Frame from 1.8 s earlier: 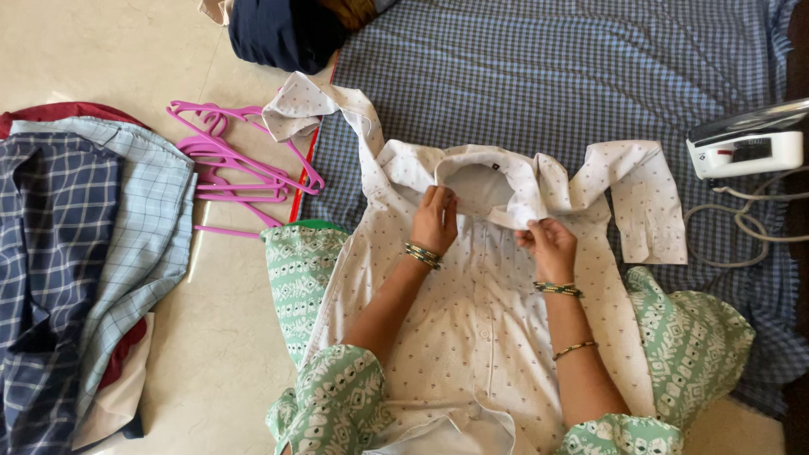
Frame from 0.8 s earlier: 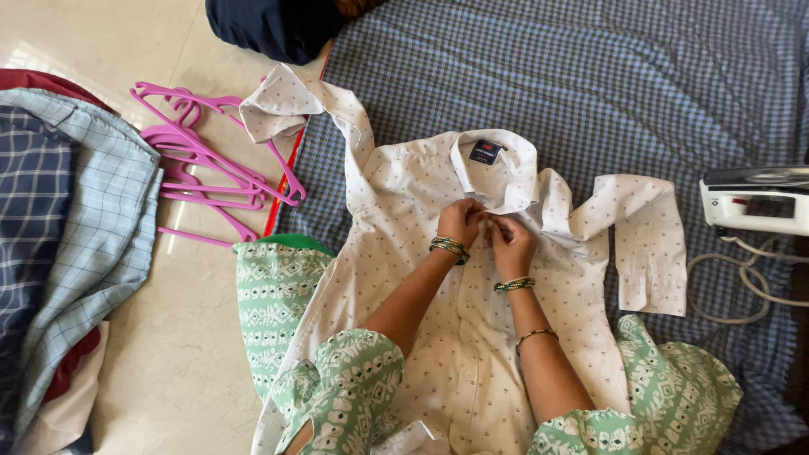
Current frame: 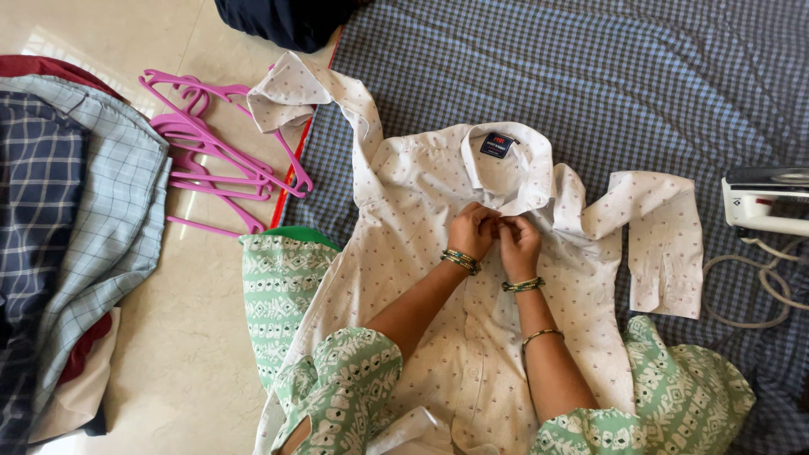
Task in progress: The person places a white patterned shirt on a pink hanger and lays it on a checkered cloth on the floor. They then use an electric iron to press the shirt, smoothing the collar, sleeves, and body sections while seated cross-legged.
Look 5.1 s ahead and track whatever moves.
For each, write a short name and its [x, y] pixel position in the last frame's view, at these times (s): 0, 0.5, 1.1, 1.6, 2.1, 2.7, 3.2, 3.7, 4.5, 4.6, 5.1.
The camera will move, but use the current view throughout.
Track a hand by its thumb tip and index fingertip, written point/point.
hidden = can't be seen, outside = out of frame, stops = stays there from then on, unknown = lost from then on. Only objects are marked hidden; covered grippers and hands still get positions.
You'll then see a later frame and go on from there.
white patterned shirt: [478, 297] [472, 281] [459, 262] [459, 262] [459, 262] [459, 262] [451, 285] [454, 310] [474, 325] [480, 315] [484, 309]
pink plastic hanger: [230, 125] [230, 125] [234, 125] [221, 125] [267, 177] [419, 229] [400, 198] [465, 180] [511, 206] [507, 214] [541, 197]
left hand: [490, 219]/[495, 214] [445, 167]/[438, 172] [273, 170]/[269, 162] [263, 162]/[265, 161] [359, 262]/[374, 253] [351, 199]/[316, 141] [316, 217]/[314, 226] [418, 191]/[410, 198] [451, 210]/[446, 219] [442, 195]/[431, 193] [414, 184]/[413, 174]
right hand: [502, 223]/[499, 222] [550, 217]/[544, 230] [546, 231]/[544, 242] [528, 247]/[528, 248] [524, 257]/[496, 257] [504, 288]/[494, 274] [546, 215]/[561, 230] [537, 220]/[545, 220] [591, 249]/[595, 233] [590, 251]/[594, 236] [608, 243]/[612, 229]

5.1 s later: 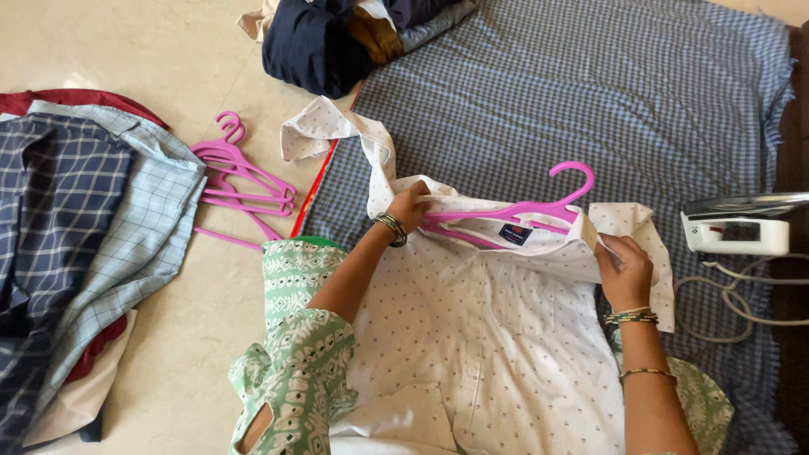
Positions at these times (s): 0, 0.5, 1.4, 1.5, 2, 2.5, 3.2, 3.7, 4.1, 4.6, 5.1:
white patterned shirt: [487, 322] [479, 329] [479, 335] [479, 335] [481, 332] [483, 338] [505, 383] [526, 404] [511, 393] [522, 411] [520, 385]
pink plastic hanger: [537, 216] [536, 207] [533, 211] [533, 213] [537, 219] [536, 211] [584, 205] [596, 156] [564, 170] [549, 183] [550, 174]
left hand: [427, 202]/[427, 194] [417, 216]/[416, 209] [408, 221]/[407, 212] [407, 219]/[409, 208] [405, 211]/[407, 213] [458, 261]/[464, 256] [482, 215]/[484, 204] [468, 199]/[469, 187] [454, 211]/[451, 196] [442, 227]/[449, 212] [481, 197]/[494, 175]
right hand: [597, 246]/[599, 234] [586, 241]/[601, 237] [581, 249]/[585, 249] [580, 251]/[582, 251] [582, 252]/[588, 247] [581, 249]/[590, 248] [677, 259]/[683, 250] [694, 261]/[711, 282] [601, 266]/[611, 279] [700, 285]/[723, 261] [679, 285]/[687, 270]

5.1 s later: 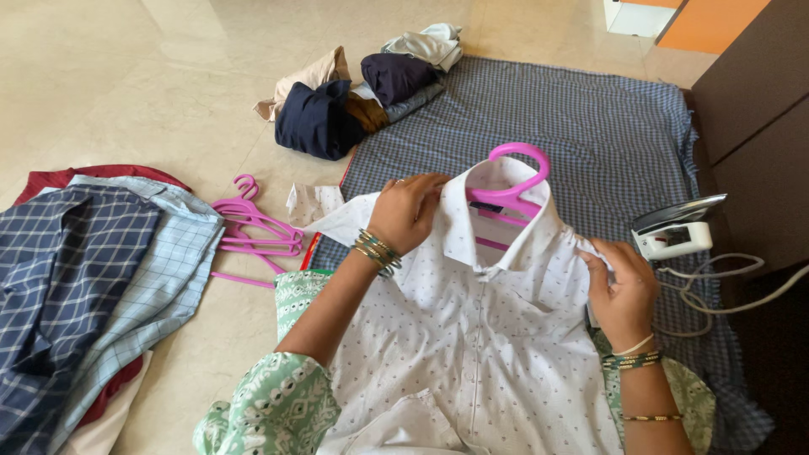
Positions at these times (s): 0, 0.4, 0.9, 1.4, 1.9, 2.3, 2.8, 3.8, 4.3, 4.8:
white patterned shirt: [470, 322] [474, 327] [471, 327] [477, 330] [481, 281] [468, 315] [470, 321] [478, 301] stops
pink plastic hanger: [502, 201] [501, 202] [490, 202] [511, 197] [529, 132] [497, 202] stops
left hand: [436, 196]/[444, 181] [421, 203]/[427, 201] [411, 203]/[420, 202] [423, 197]/[432, 194] [448, 138]/[442, 102] [456, 364]/[468, 334] [462, 363]/[459, 362] [484, 231]/[489, 228] [491, 233]/[489, 231] [495, 228]/[491, 229]
right hand: [587, 255]/[590, 243] [606, 255]/[611, 240] [628, 268]/[637, 256] [680, 284]/[692, 286] [520, 276]/[538, 246] [487, 346]/[485, 323] [475, 322]/[479, 323] [504, 234]/[502, 239] [497, 234]/[497, 236] [496, 233]/[494, 231]

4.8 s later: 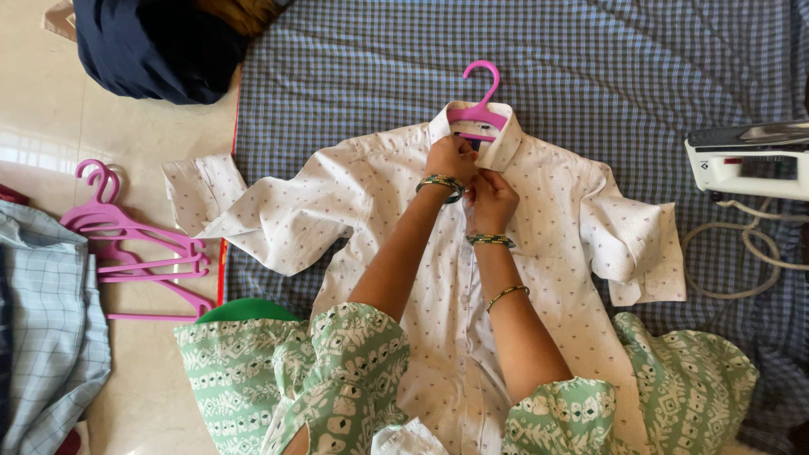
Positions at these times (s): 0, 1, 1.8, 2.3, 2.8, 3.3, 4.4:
white patterned shirt: [461, 272] [460, 275] [460, 278] [456, 286] [447, 261] [462, 283] [465, 269]
pink plastic hanger: [477, 115] [477, 115] [477, 115] [477, 115] [453, 109] [471, 114] [471, 114]
left hand: [474, 156]/[467, 158] [465, 166]/[470, 160] [413, 146]/[398, 113] [329, 163]/[329, 127] [499, 343]/[518, 309] [469, 253]/[481, 218] [486, 341]/[512, 316]
right hand: [475, 173]/[472, 171] [478, 167]/[472, 171] [501, 179]/[500, 178] [605, 179]/[608, 174] [452, 115]/[449, 100] [477, 210]/[465, 183] [663, 248]/[689, 250]

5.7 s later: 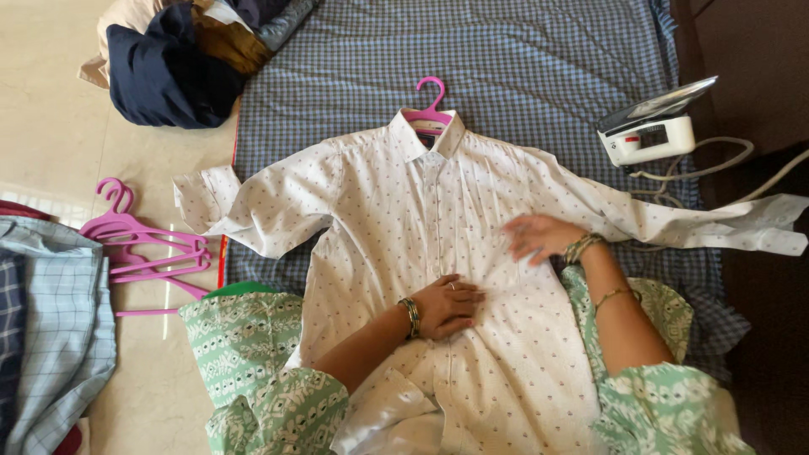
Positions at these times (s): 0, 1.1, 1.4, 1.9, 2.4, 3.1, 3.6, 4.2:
white patterned shirt: [436, 259] [436, 259] [436, 259] [436, 259] [436, 259] [436, 259] [436, 259] [423, 269]
white electric iron: [648, 130] [667, 120] [737, 110] [485, 220] [489, 191] [499, 197] stops
left hand: [468, 319]/[469, 314] [520, 308]/[538, 292] [520, 309]/[537, 293] [501, 320]/[520, 304] [498, 321]/[516, 306] [496, 320]/[512, 298] [498, 319]/[512, 302] [319, 274]/[309, 240]
right hand: [518, 233]/[511, 230] [659, 146]/[701, 132] [714, 132]/[734, 129] [478, 220]/[496, 199] [473, 192]/[501, 174] [482, 198]/[512, 182] stops

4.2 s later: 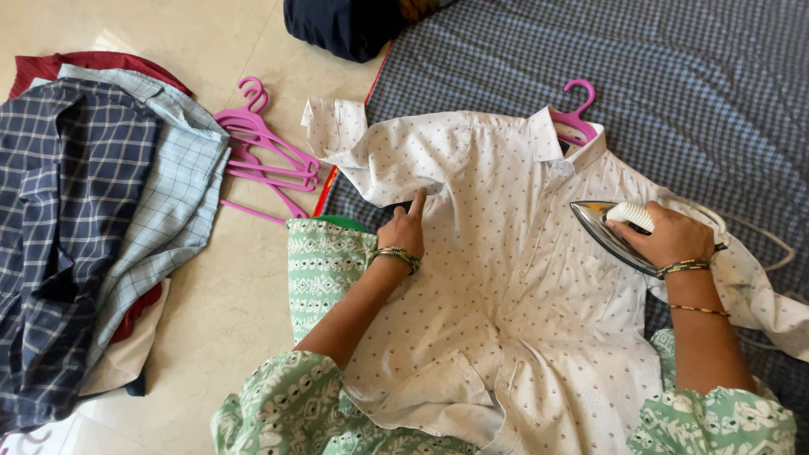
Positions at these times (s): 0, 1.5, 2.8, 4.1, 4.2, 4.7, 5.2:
white patterned shirt: [512, 272] [518, 265] [533, 265] [533, 265] [533, 265] [533, 258] [525, 271]
white electric iron: [628, 231] [630, 220] [657, 226] [741, 229] outside outside outside
left hand: [415, 236]/[417, 201] [432, 189]/[431, 175] [577, 316]/[608, 292] [649, 354]/[670, 353] [652, 356]/[672, 355] [715, 340]/[723, 324] [719, 355]/[733, 353]
right hand: [609, 227]/[650, 226] [611, 213]/[649, 212] [638, 224]/[681, 221] [733, 223]/[767, 224] outside outside outside

